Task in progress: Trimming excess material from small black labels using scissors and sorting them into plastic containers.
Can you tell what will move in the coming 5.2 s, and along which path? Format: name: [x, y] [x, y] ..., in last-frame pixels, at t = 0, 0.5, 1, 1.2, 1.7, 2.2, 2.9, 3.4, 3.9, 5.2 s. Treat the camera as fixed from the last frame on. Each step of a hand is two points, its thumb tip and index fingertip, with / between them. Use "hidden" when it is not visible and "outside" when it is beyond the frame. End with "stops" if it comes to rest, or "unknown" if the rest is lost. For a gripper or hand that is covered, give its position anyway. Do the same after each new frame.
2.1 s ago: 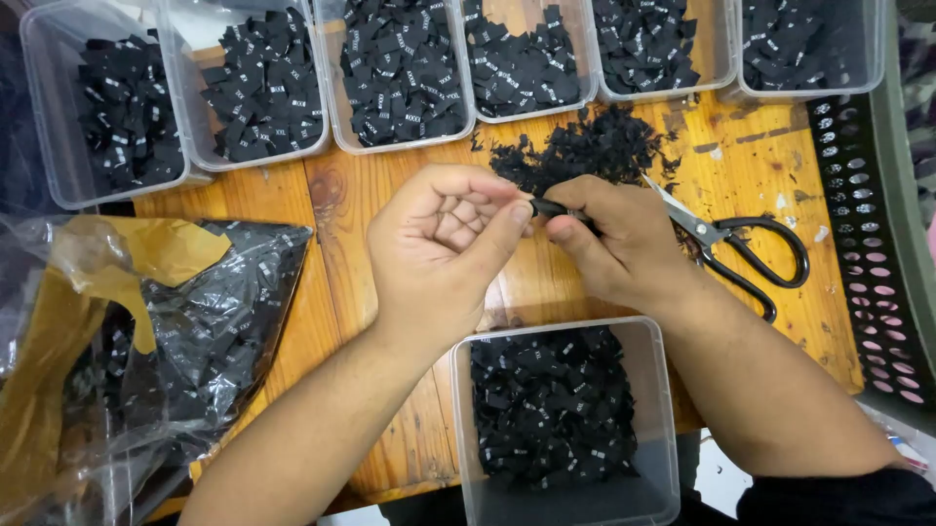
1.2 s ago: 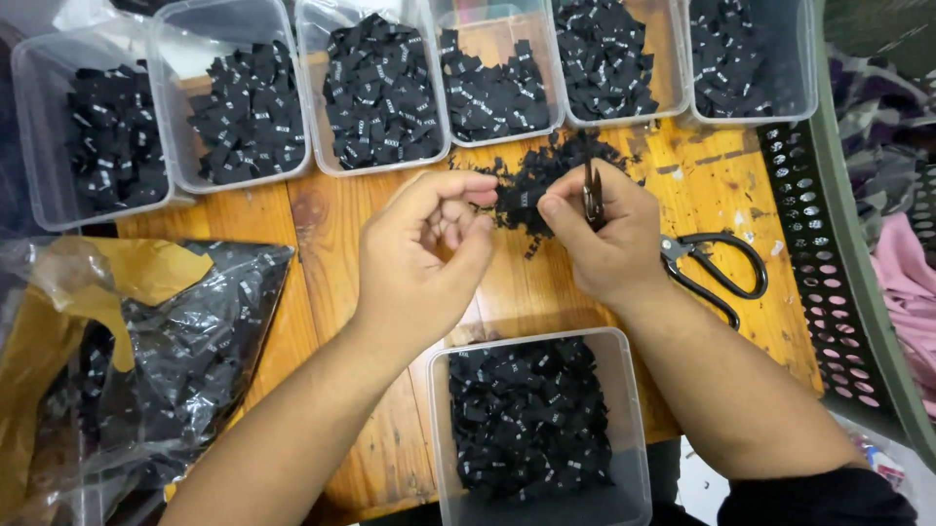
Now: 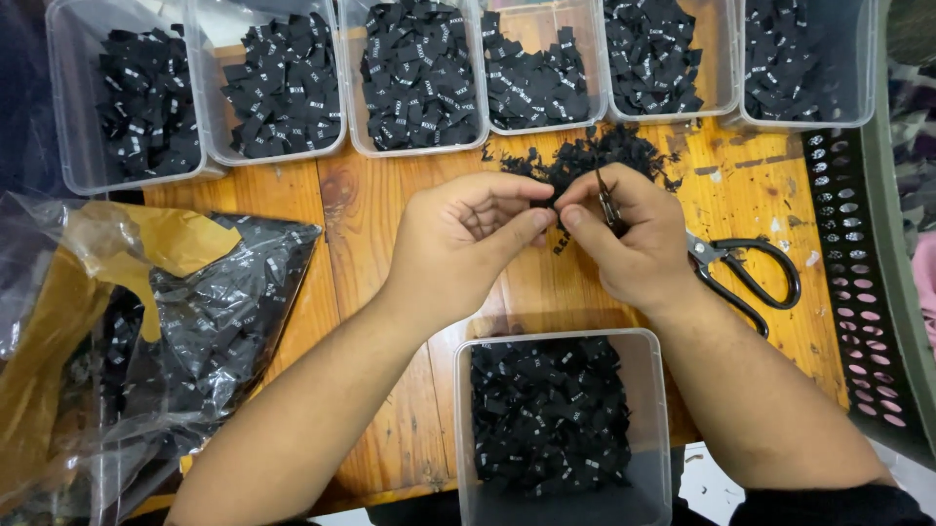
small black thread snips: [608, 205] [600, 209] [580, 191] [553, 197] [552, 195] [549, 205] [549, 204] [550, 203] [550, 198] [568, 181]
small black fabric label: [553, 207] [548, 221] [535, 188] stops
left hand: [549, 220]/[551, 193] [553, 238]/[557, 181] [521, 193]/[528, 182] [515, 187]/[519, 175] [513, 192]/[519, 176] [522, 198]/[523, 183] [522, 198]/[523, 186] [519, 198]/[522, 189] [510, 193]/[517, 182] [514, 194]/[525, 170]
right hand: [571, 206]/[567, 206] [560, 216]/[561, 225] [580, 194]/[553, 193] [561, 198]/[538, 214] [566, 200]/[541, 219] [557, 203]/[541, 221] [558, 201]/[540, 220] [560, 206]/[546, 225] [562, 199]/[550, 221] [578, 180]/[557, 201]

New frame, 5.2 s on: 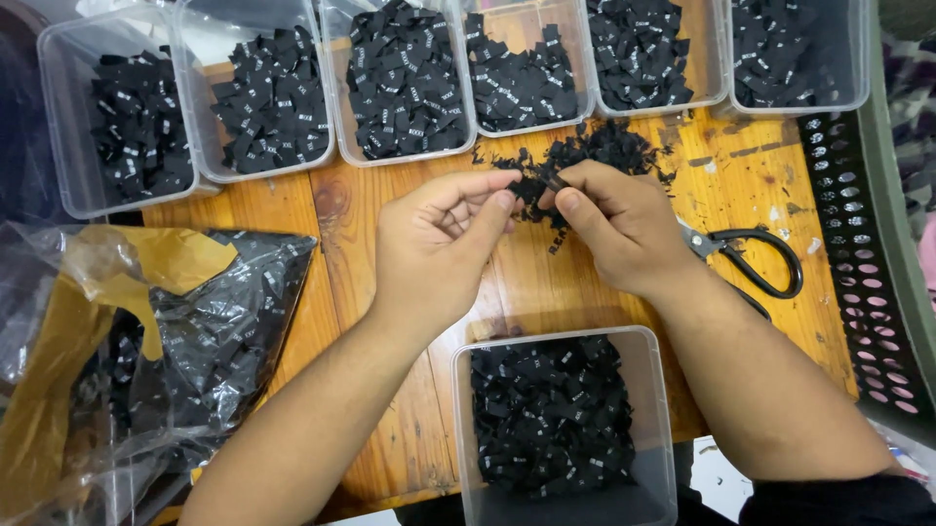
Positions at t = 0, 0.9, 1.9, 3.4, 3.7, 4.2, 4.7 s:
small black thread snips: [554, 181] [609, 183] [583, 197] [583, 204] [583, 194] [590, 206] [589, 202]
left hand: [501, 197]/[510, 173] [488, 192]/[504, 179] [364, 115]/[374, 126] [542, 401]/[551, 417] [559, 385]/[570, 391] [517, 391]/[551, 401] [578, 386]/[549, 398]
right hand: [565, 180]/[545, 202] [565, 184]/[564, 186] [550, 202]/[549, 175] [540, 200]/[541, 198] [545, 199]/[546, 179] [541, 196]/[595, 224] [547, 199]/[553, 191]

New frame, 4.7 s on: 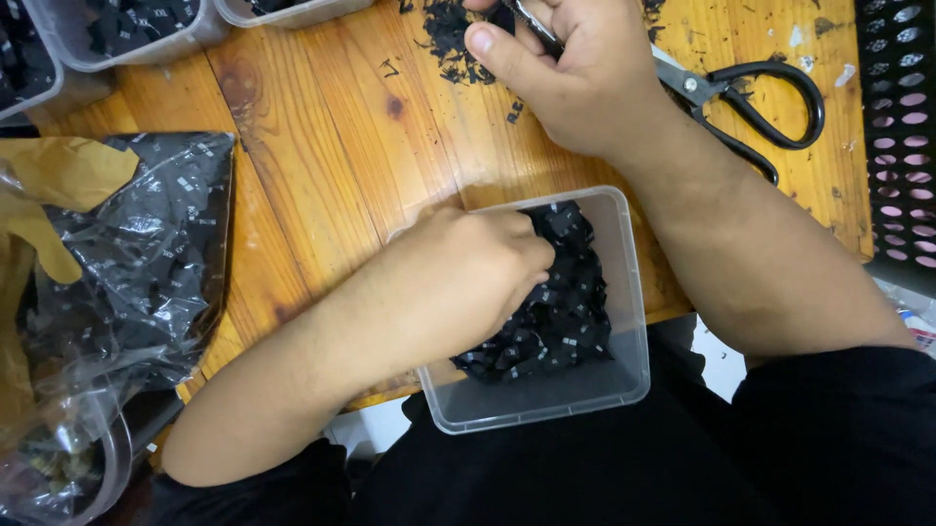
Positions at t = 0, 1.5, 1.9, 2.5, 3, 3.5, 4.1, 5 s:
small black thread snips: [535, 25] [490, 50] [489, 65] [496, 57] [493, 54] [458, 39] [431, 68] [428, 64]
small black fabric label: hidden [438, 83] [437, 90] [438, 83] [435, 77] [378, 47] [370, 47] [382, 53]
left hand: [539, 267]/[508, 283] [433, 94]/[419, 67] [428, 101]/[422, 82] [433, 92]/[417, 72] [430, 86]/[428, 74] [364, 56]/[377, 57] [359, 53]/[368, 41] [374, 58]/[378, 36]
right hand: [479, 29]/[485, 15] [443, 95]/[429, 43] [454, 87]/[442, 73] [459, 83]/[452, 74] [460, 80]/[454, 73] [466, 50]/[445, 63] [437, 84]/[427, 111] [436, 76]/[435, 108]

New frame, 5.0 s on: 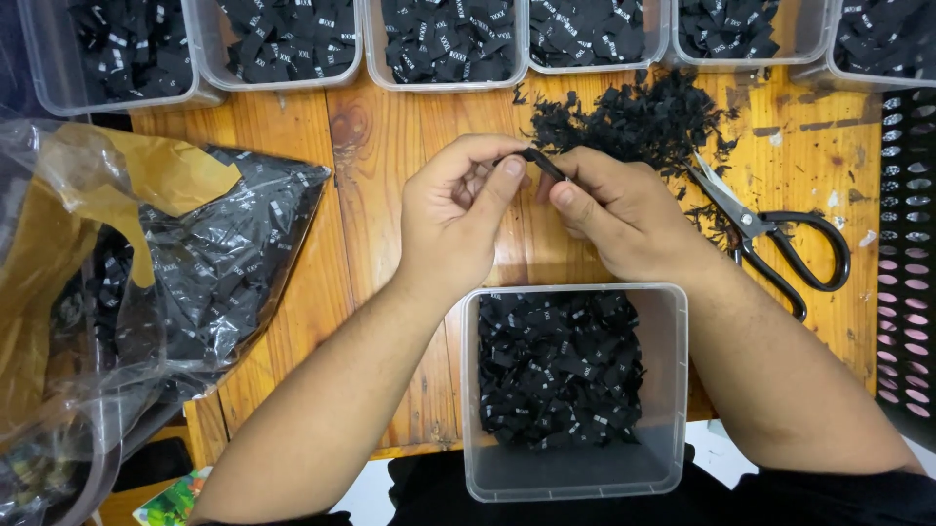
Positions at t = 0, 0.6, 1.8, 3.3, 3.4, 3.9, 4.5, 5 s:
small black thread snips: [551, 168] [549, 169] [551, 171] [555, 165] [554, 170] [557, 175] [606, 163] [614, 155]
small black fabric label: [525, 155] [528, 158] [536, 163] [537, 161] [537, 162] [542, 166] [551, 172] [556, 180]
left hand: [516, 157]/[525, 141] [520, 163]/[527, 152] [532, 169]/[535, 165] [530, 166]/[535, 158] [532, 167]/[537, 159] [534, 170]/[539, 165] [545, 180]/[547, 176] [549, 186]/[552, 183]
right hand: [560, 181]/[543, 202] [562, 182]/[544, 209] [560, 183]/[542, 203] [568, 179]/[549, 204] [564, 180]/[547, 202] [564, 178]/[545, 203] [580, 165]/[568, 152] [584, 146]/[576, 149]

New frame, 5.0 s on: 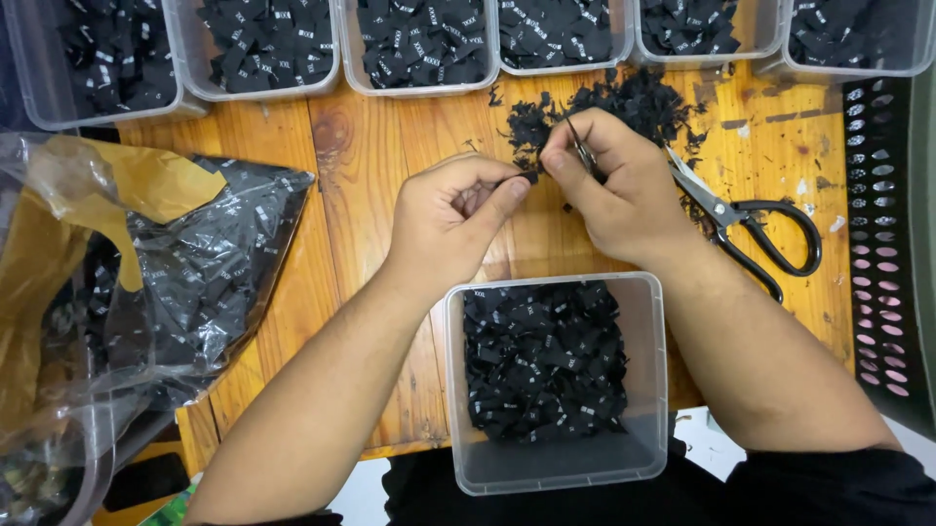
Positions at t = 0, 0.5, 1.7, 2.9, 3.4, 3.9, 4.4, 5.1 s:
small black thread snips: [584, 152] [586, 163] [573, 174] [576, 160] [534, 159] [531, 172] stops
small black fabric label: [529, 177] [514, 177] [516, 175] [514, 166] [499, 148] [494, 158] [501, 163] [502, 163]
left hand: [523, 184]/[525, 180] [524, 191]/[512, 180] [515, 189]/[511, 177] [510, 179]/[511, 161] [492, 156]/[499, 150] [490, 159]/[493, 158] [495, 166]/[501, 163] [498, 165]/[504, 162]
right hand: [555, 144]/[548, 147] [546, 170]/[536, 151] [528, 186]/[527, 171] [541, 170]/[534, 162] [540, 172]/[518, 181] [533, 185]/[524, 179] [531, 175]/[519, 178] [530, 177]/[519, 183]

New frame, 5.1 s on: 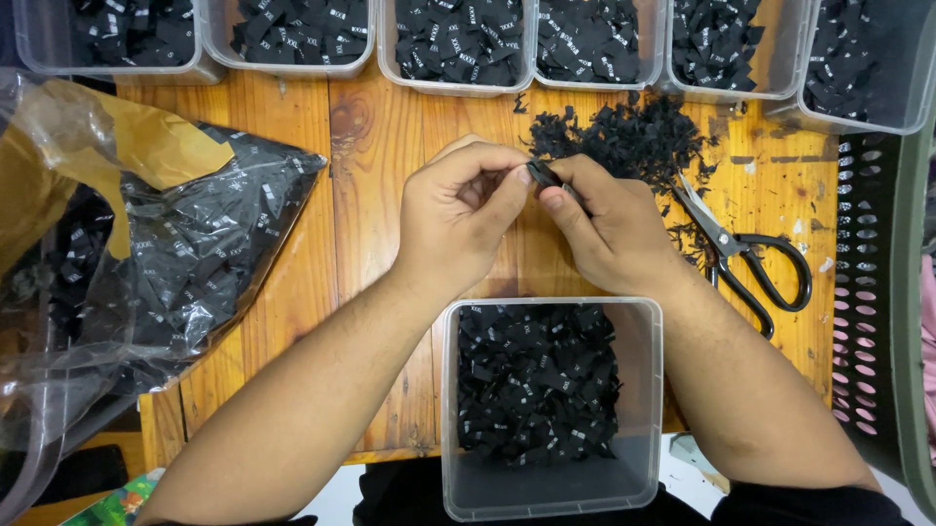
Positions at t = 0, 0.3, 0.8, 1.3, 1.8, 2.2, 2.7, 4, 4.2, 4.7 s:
small black thread snips: [551, 178] [551, 178] [549, 178] [548, 177] [549, 181] [549, 179] [549, 179] [616, 169] stops
small black fabric label: [531, 167] [531, 166] [530, 167] [529, 167] [530, 170] [530, 170] [531, 168] [550, 179] [553, 179] [452, 81]
left hand: [526, 168]/[533, 166] [526, 168]/[532, 169] [525, 170]/[532, 168] [525, 168]/[532, 169] [528, 174]/[534, 175] [530, 174]/[534, 176] [526, 175]/[532, 179] [533, 186]/[550, 161] [532, 186]/[546, 163] [447, 98]/[449, 68]
right hand: [554, 185]/[540, 190] [554, 185]/[541, 192] [555, 185]/[540, 192] [553, 184]/[541, 194] [551, 191]/[539, 193] [552, 185]/[539, 190] [552, 187]/[540, 191] [578, 168]/[571, 172] [578, 169]/[571, 170] [577, 169]/[571, 145]

